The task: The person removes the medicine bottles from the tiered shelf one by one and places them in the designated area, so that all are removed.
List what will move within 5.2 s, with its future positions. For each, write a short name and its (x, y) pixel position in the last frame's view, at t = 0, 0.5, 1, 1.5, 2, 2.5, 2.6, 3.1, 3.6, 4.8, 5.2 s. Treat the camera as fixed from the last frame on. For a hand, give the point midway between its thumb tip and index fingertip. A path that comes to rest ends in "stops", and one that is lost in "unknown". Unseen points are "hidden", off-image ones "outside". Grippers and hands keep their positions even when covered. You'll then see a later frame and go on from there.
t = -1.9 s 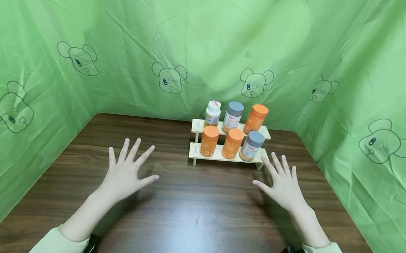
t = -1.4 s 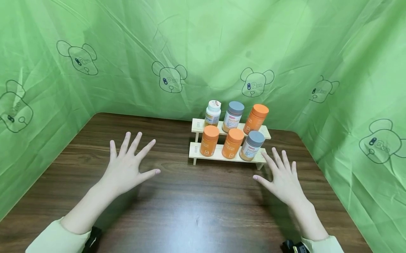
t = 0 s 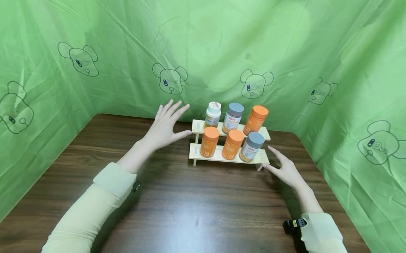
small white medicine bottle: (213, 115) (213, 115) (213, 115) (214, 115) (212, 114) (206, 110) (204, 109) (189, 108) (178, 111) (174, 125) (175, 125)
left hand: (189, 119) (201, 107) (211, 103) (216, 107) (215, 105) (208, 98) (205, 97) (190, 97) (177, 100) (173, 115) (173, 116)

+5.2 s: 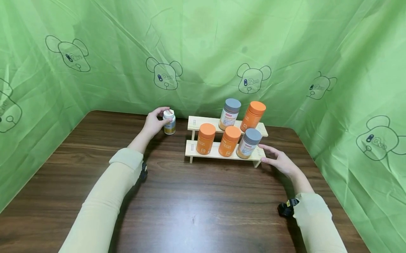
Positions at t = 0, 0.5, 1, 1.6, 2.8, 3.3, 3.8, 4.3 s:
left hand: (168, 113) (168, 111) (171, 107) (180, 103) (221, 102) (233, 105) stops

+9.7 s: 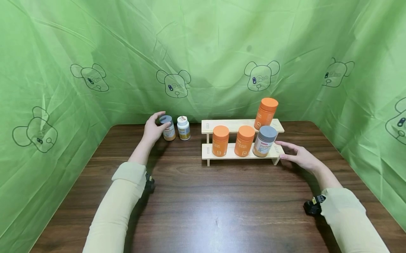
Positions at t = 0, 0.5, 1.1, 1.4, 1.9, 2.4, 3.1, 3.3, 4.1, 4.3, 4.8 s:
left hand: (165, 117) (173, 109) (192, 99) (203, 95) (228, 95) (251, 97) (265, 101) (266, 102) (270, 103) (269, 104) (267, 101)

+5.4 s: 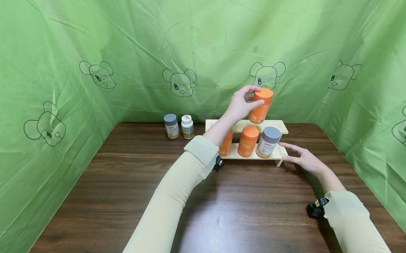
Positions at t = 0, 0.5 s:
orange medicine bottle: (261, 106) (252, 102)
left hand: (263, 94) (254, 89)

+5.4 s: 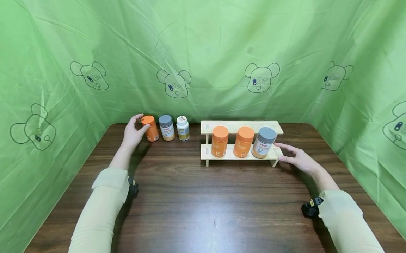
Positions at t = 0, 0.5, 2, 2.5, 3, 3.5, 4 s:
left hand: (143, 119) (146, 115) (189, 119) (208, 126) (218, 134) stops

